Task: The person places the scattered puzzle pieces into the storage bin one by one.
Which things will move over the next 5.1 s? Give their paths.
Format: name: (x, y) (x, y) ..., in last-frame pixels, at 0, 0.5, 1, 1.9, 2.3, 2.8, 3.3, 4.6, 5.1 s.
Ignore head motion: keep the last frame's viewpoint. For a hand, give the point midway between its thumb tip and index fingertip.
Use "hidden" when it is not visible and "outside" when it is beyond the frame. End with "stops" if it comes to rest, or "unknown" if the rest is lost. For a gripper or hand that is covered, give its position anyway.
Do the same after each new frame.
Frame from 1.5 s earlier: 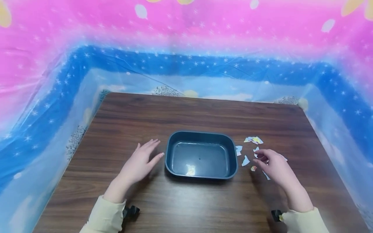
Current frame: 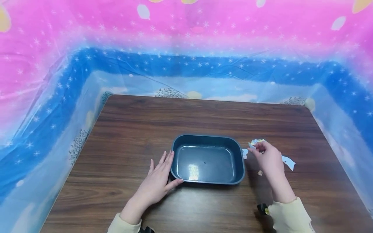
small triangular white puzzle piece: (252, 147) (203, 143) (185, 154) stops
squarish white puzzle piece with dark mark: (245, 153) (245, 153) (245, 153) (245, 153) (245, 153) (247, 152) (246, 148) (203, 154) (202, 156)
right hand: (244, 148) (201, 140) (185, 149) (223, 134) (238, 150) (242, 152) (245, 147) (203, 150) (204, 151)

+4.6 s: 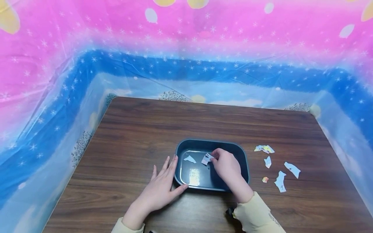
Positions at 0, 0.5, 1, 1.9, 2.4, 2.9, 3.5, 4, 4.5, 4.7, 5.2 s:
small pointed white puzzle piece: (268, 162) (268, 162) (268, 162) (268, 160) (266, 159) (265, 159) (252, 145) (222, 153) (221, 160) stops
right hand: (207, 155) (207, 155) (223, 148) (262, 158) (262, 160) (261, 160) (248, 146) (221, 152) (220, 159) (221, 157) (244, 142)

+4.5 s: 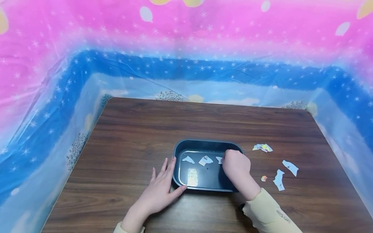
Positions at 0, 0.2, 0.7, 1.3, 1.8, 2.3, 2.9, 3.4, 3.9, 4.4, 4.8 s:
yellow and white puzzle piece: (263, 148) (263, 148) (263, 148) (263, 148) (263, 147) (264, 140) (205, 158) (189, 173) stops
right hand: (219, 159) (219, 157) (242, 141) (263, 147) (263, 149) (261, 145) (209, 154) (192, 168) (189, 168) (206, 162) (243, 161)

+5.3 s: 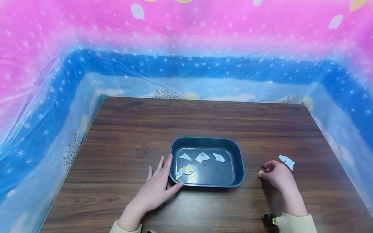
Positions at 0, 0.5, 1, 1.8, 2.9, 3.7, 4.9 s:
tiny orange puzzle piece: (261, 173) (261, 172) (260, 162) (206, 164) (201, 172) stops
long notched white puzzle piece: (275, 174) (275, 174) (275, 174) (275, 174) (275, 174) (275, 174) (278, 164)
right hand: (254, 168) (256, 170) (255, 160) (203, 161) (202, 161) (265, 166) (269, 167)

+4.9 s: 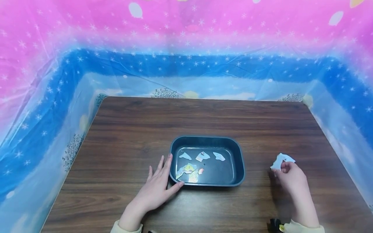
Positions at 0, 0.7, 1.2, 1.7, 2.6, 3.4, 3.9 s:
long notched white puzzle piece: (278, 162) (219, 159) (210, 168) (209, 170) (212, 172) stops
right hand: (270, 165) (218, 161) (209, 169) (208, 172) (257, 157) (284, 160) (281, 159)

